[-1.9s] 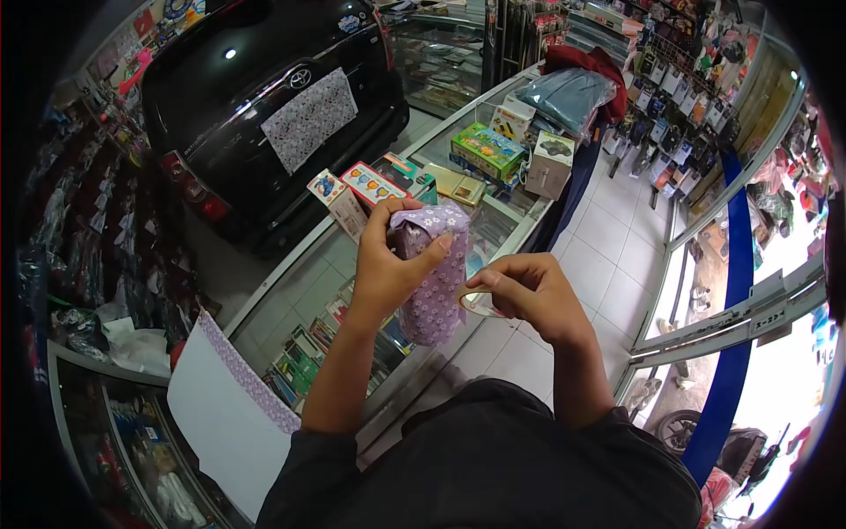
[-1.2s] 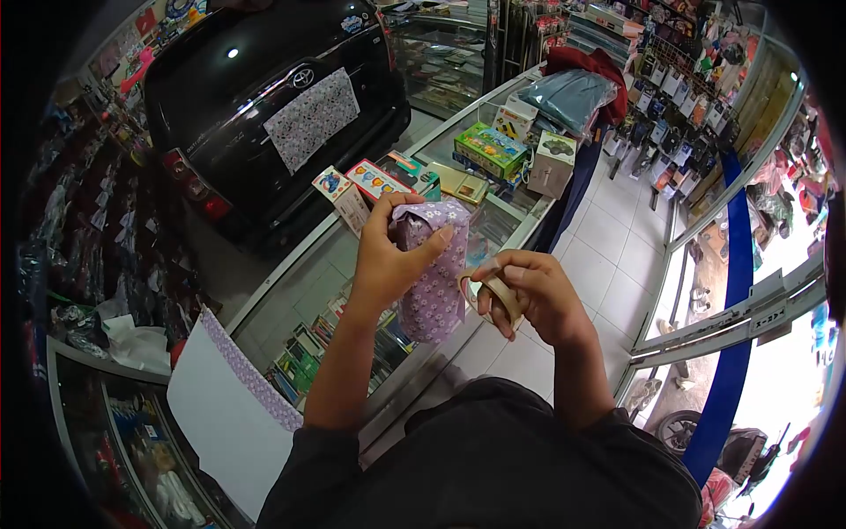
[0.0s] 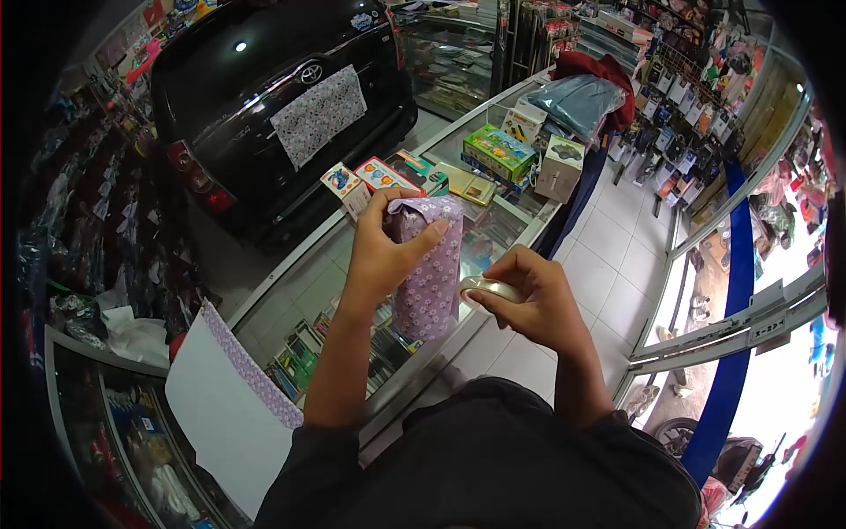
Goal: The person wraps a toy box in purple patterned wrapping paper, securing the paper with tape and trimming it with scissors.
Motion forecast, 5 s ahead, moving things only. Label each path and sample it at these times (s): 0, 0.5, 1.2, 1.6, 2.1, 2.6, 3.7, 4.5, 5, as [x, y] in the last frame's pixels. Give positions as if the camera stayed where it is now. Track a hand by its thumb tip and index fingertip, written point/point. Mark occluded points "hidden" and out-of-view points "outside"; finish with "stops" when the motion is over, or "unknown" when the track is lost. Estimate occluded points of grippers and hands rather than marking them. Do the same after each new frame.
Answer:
box wrapped in purple floral paper: [427, 270] [428, 270] [430, 270] [431, 270] [445, 266] [449, 268] [443, 281] [419, 326] [412, 315]
roll of clear tape: [489, 290] [491, 295] [487, 302] [488, 308] [480, 315] [481, 322] [479, 304] [499, 302] [479, 278]
left hand: [443, 229]/[419, 201] [446, 232]/[421, 202] [448, 232]/[422, 203] [451, 234]/[423, 201] [462, 244]/[440, 204] [460, 268]/[444, 211] [459, 249]/[440, 207] [434, 324]/[476, 272] [416, 330]/[455, 267]
right hand: [477, 302]/[489, 280] [481, 283]/[488, 274] [489, 275]/[484, 277] [487, 273]/[483, 287] [473, 249]/[468, 274] [469, 263]/[462, 277] [474, 266]/[467, 273] [484, 287]/[483, 286] [481, 287]/[463, 260]

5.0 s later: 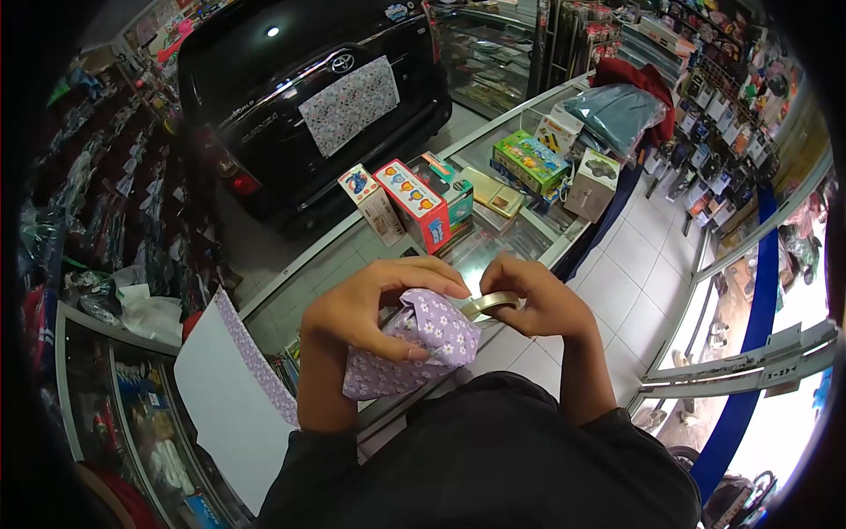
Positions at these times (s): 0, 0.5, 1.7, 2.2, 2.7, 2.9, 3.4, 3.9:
box wrapped in purple floral paper: [412, 346] [410, 328] [418, 293] [469, 270] [476, 295] [460, 315] [422, 363] [409, 365]
roll of clear tape: [492, 305] [458, 272] [463, 233] [511, 241] [513, 243] [499, 258] [436, 307] [419, 307]
left hand: [415, 362]/[464, 299] [422, 344]/[453, 275] [433, 267]/[427, 228] [469, 253]/[449, 221] [487, 262]/[476, 216] [471, 296]/[465, 258] [414, 350]/[392, 333] [388, 338]/[369, 333]
right hand: [493, 314]/[477, 285] [462, 281]/[468, 261] [464, 225]/[456, 244] [491, 230]/[493, 223] [495, 255]/[498, 221] [480, 283]/[479, 237] [416, 333]/[412, 289] [393, 339]/[397, 289]

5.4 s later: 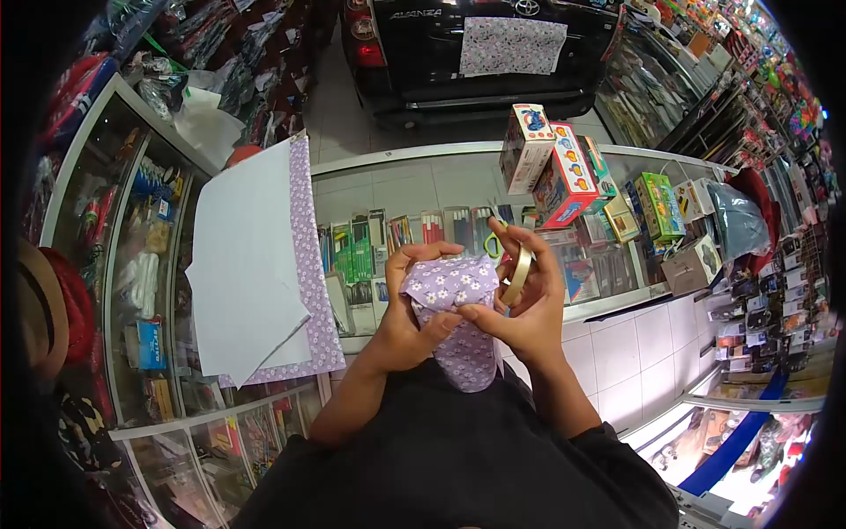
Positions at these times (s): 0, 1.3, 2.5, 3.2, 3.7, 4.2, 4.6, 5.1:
box wrapped in purple floral paper: [459, 321] [451, 390] [438, 372] [449, 368] [451, 368] [450, 370] stops
roll of clear tape: [517, 275] [501, 332] hidden hidden hidden hidden hidden hidden
left hand: [456, 317]/[423, 243] [454, 367]/[461, 343] [444, 351]/[451, 321] [440, 376]/[466, 334] [452, 349]/[465, 330] [448, 350]/[460, 327] [445, 348]/[458, 323] [446, 356]/[462, 335]
right hand: [465, 309]/[510, 227] [465, 353]/[489, 292] [467, 368]/[476, 370] [470, 357]/[485, 354] [472, 353]/[488, 345] [486, 347]/[497, 331] [482, 345]/[498, 319] [472, 360]/[498, 305]

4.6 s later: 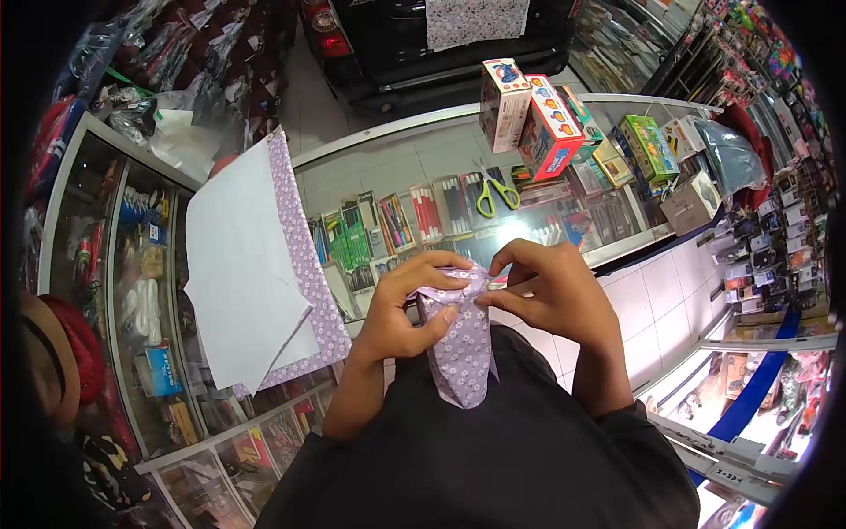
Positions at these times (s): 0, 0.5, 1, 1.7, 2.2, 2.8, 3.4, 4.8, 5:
box wrapped in purple floral paper: [459, 337] [464, 342] [468, 331] [454, 278] [441, 259] [413, 240] [405, 226] [401, 216] [401, 216]
roll of clear tape: hidden hidden hidden [508, 286] [501, 258] [477, 253] [464, 253] [447, 257] [445, 256]
left hand: [451, 313]/[460, 285] [453, 322]/[466, 296] [475, 310]/[484, 266] [471, 255]/[448, 205] [466, 224]/[454, 213] [454, 216]/[433, 185] [442, 201]/[416, 172] [455, 263]/[429, 245] [450, 264]/[428, 245]
right hand: [489, 304]/[501, 274] [481, 322]/[499, 260] [493, 314]/[486, 258] [478, 264]/[486, 226] [480, 253]/[484, 207] [482, 275]/[470, 225] [469, 273]/[459, 230] [494, 209]/[511, 197] [509, 225]/[517, 216]

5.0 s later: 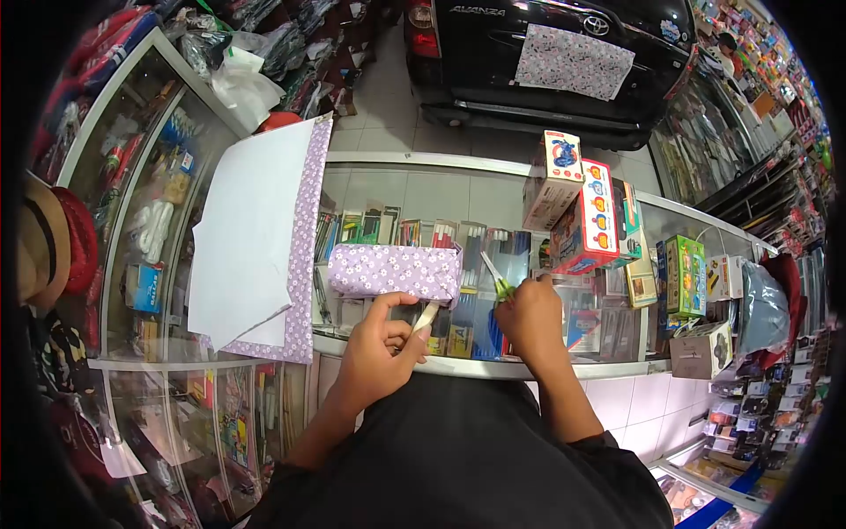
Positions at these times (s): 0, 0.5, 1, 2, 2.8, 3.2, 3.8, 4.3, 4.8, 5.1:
roll of clear tape: [423, 321] [421, 323] [421, 324] [411, 351] [413, 353] [412, 354] [410, 356] [408, 373] [403, 367] [391, 360]
green-handled scissors: [501, 283] [504, 280] [495, 296] [430, 323] [473, 328] [461, 324] [462, 334] [506, 338] [493, 314] [493, 315]
left hand: [423, 332]/[412, 303] [421, 334]/[410, 305] [419, 335]/[407, 316] [413, 358]/[422, 365] [418, 364]/[429, 355] unknown
right hand: [506, 309]/[519, 302] [511, 296]/[522, 288] [478, 307]/[508, 280] [446, 350]/[444, 292] [486, 336]/[493, 353] [470, 329]/[479, 345] [480, 348]/[481, 352] [516, 359]/[527, 333] [513, 326]/[519, 318] [447, 304]/[461, 265]

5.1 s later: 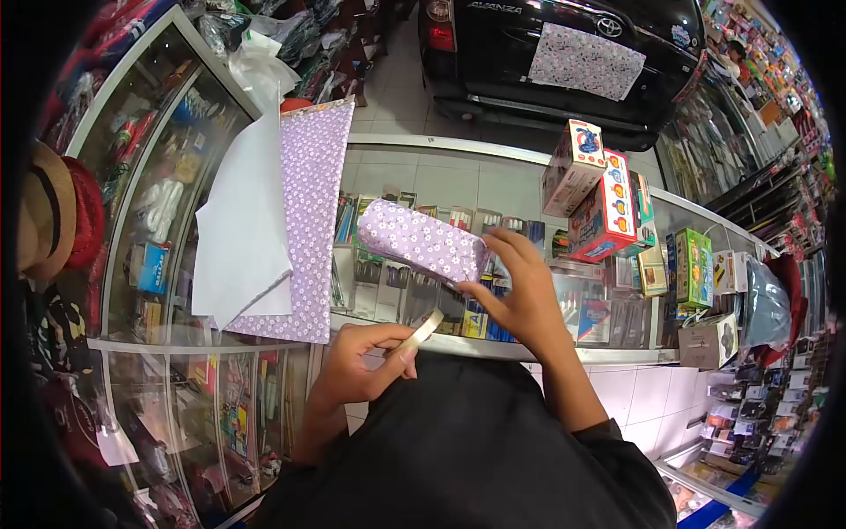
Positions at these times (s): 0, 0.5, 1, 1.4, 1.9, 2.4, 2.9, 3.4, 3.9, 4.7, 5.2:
roll of clear tape: [418, 336] [396, 345] [383, 357] [397, 384] [368, 365] [336, 377] [350, 392] [349, 398] [352, 394] [353, 394] [371, 402]
left hand: [410, 352]/[419, 342] [388, 362]/[399, 350] [374, 372]/[388, 358] [385, 393]/[400, 382] [352, 381]/[371, 361] [329, 391]/[338, 355] [335, 393]/[335, 385] [334, 395]/[333, 385] [333, 388]/[333, 375] [334, 377]/[328, 372] [328, 372]/[328, 369]
right hand: [474, 280]/[489, 242] [454, 285]/[467, 240] [411, 357]/[408, 338] [417, 386]/[417, 364] [381, 368]/[377, 327] [349, 403]/[354, 334] [349, 424]/[349, 356] [353, 425]/[345, 366] [357, 416]/[348, 364] [361, 415]/[341, 369] [362, 428]/[376, 369]

